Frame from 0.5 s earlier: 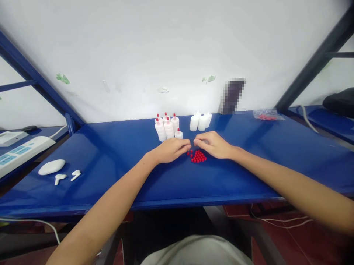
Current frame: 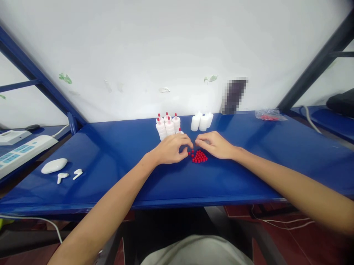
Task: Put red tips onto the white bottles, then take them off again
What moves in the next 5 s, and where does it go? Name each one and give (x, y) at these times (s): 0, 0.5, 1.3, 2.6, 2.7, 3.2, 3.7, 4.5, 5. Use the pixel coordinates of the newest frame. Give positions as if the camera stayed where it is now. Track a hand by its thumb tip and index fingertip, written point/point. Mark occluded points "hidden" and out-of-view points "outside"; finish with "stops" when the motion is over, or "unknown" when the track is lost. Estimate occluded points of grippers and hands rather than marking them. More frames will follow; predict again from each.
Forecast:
white nozzle cap: hidden hidden hidden hidden hidden (203, 144) (200, 147) (198, 140) (196, 137)
left hand: (187, 150)/(194, 150) (190, 157)/(196, 156) (190, 152)/(188, 152) (196, 152)/(189, 151) (196, 152)/(189, 152) (195, 143)/(185, 149) (198, 148)/(191, 148) (202, 152)/(196, 152) (193, 138)/(186, 146)
right hand: (196, 142)/(199, 148) (196, 141)/(199, 149) (196, 142)/(195, 146) (196, 141)/(193, 143) (196, 141)/(194, 144) (196, 150)/(201, 150) (196, 151)/(189, 143) (199, 150)/(188, 144) (195, 143)/(190, 133)

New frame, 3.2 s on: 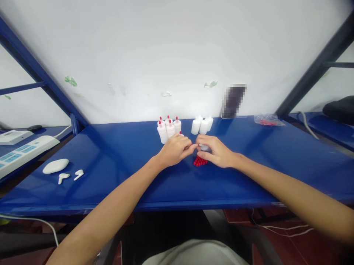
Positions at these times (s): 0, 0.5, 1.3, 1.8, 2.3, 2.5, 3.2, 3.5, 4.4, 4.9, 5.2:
white nozzle cap: (203, 147) (201, 150) (198, 144) (197, 140) (181, 133) stops
left hand: (196, 146)/(186, 152) (199, 151)/(191, 152) (202, 156)/(196, 155) (193, 141)/(187, 150) (181, 129)/(176, 138) (187, 133)/(180, 141) (205, 152)/(198, 151) (203, 152)/(196, 155) (203, 152)/(197, 152) (182, 120)/(175, 131) (183, 120)/(175, 129)
right hand: (196, 153)/(201, 153) (196, 154)/(190, 146) (199, 153)/(189, 147) (196, 146)/(190, 137) (195, 145)/(200, 141) (205, 137)/(199, 135) (197, 159)/(188, 137) (197, 160)/(186, 137) (201, 152)/(191, 145) (205, 144)/(199, 140) (198, 142)/(194, 143)

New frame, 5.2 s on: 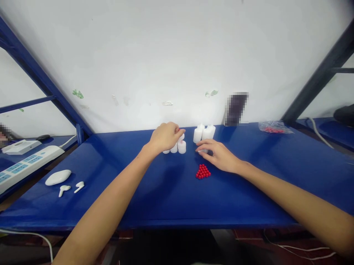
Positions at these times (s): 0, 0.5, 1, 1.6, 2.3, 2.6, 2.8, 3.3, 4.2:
white nozzle cap: hidden hidden (201, 153) (204, 152) (195, 142) (191, 138) (188, 135) (180, 135) (181, 138)
stack of white nozzle caps: (206, 135) (206, 135) (206, 135) (206, 135) (206, 135) hidden hidden hidden (206, 142)
left hand: (184, 130)/(177, 139) (187, 132)/(179, 141) (198, 148)/(192, 151) (199, 153)/(203, 151) (195, 156)/(184, 162) (195, 156)/(184, 162) (197, 158)/(185, 164) (201, 155)/(185, 161) (197, 156)/(191, 170)
right hand: (201, 152)/(197, 153) (206, 142)/(205, 150) (196, 159)/(199, 159) (198, 156)/(199, 156) (204, 146)/(204, 155) (197, 141)/(197, 141) (186, 130)/(187, 131) (179, 131)/(179, 131) (208, 137)/(210, 136)

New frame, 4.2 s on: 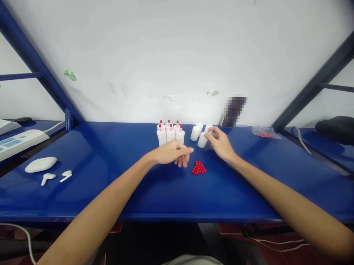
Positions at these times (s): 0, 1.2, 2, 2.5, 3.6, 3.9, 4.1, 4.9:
stack of white nozzle caps: (204, 139) (203, 146) (204, 147) stops
left hand: (195, 152)/(187, 165) (196, 162)/(187, 167) (194, 172)/(180, 168) (204, 177)/(189, 168) (196, 171)/(189, 169) stops
right hand: (205, 135)/(207, 134) (199, 149)/(196, 147) (200, 150)/(196, 149) (200, 151)/(196, 150) stops

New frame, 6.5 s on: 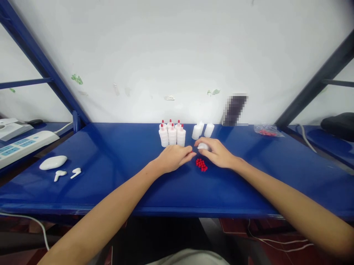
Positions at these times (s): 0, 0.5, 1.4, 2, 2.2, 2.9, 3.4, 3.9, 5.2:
stack of white nozzle caps: (204, 147) (202, 148) (204, 156) (205, 149) (205, 150) (200, 159) (201, 160) hidden (197, 158)
white nozzle cap: hidden (199, 147) (202, 156) (164, 153) stops
white nozzle cap: hidden hidden hidden hidden hidden hidden hidden (181, 141) (163, 151)
left hand: (195, 156)/(187, 158) (194, 151)/(188, 153) (197, 161)/(190, 164) (167, 149)/(151, 148) (172, 139)/(157, 145) (199, 165)/(187, 161) (200, 165)/(187, 165) (179, 143)/(169, 150) (199, 163)/(187, 161)
right hand: (200, 150)/(195, 148) (197, 150)/(195, 150) (194, 158)/(197, 158) (196, 149)/(196, 151) (194, 149)/(197, 154) (191, 164)/(196, 163) (194, 164)/(200, 166) (197, 149)/(192, 148) (189, 165)/(183, 147)

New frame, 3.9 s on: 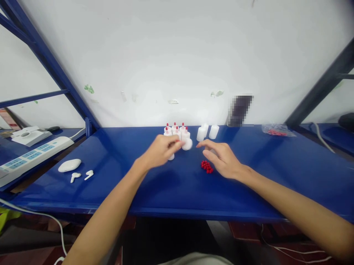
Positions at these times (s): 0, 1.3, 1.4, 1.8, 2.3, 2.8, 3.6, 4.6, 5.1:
stack of white nozzle caps: hidden (203, 160) (204, 160) hidden hidden hidden (210, 148) (208, 157) (212, 166)
white nozzle cap: (187, 144) (170, 153) stops
white nozzle cap: hidden hidden hidden hidden hidden (190, 146) (170, 149) stops
left hand: (185, 145)/(176, 152) (205, 164)/(193, 163) (205, 164)/(193, 163) (208, 166)/(198, 166) (210, 168)/(201, 166) (189, 144)/(178, 151) (177, 144)/(164, 148) (205, 164)/(202, 159) (209, 171)/(210, 164)
right hand: (203, 151)/(198, 150) (195, 167)/(189, 149) (195, 166)/(188, 150) (200, 165)/(186, 152) (203, 166)/(188, 151) (203, 147)/(198, 139) (204, 148)/(200, 149) (206, 157)/(203, 158) (200, 173)/(210, 171)

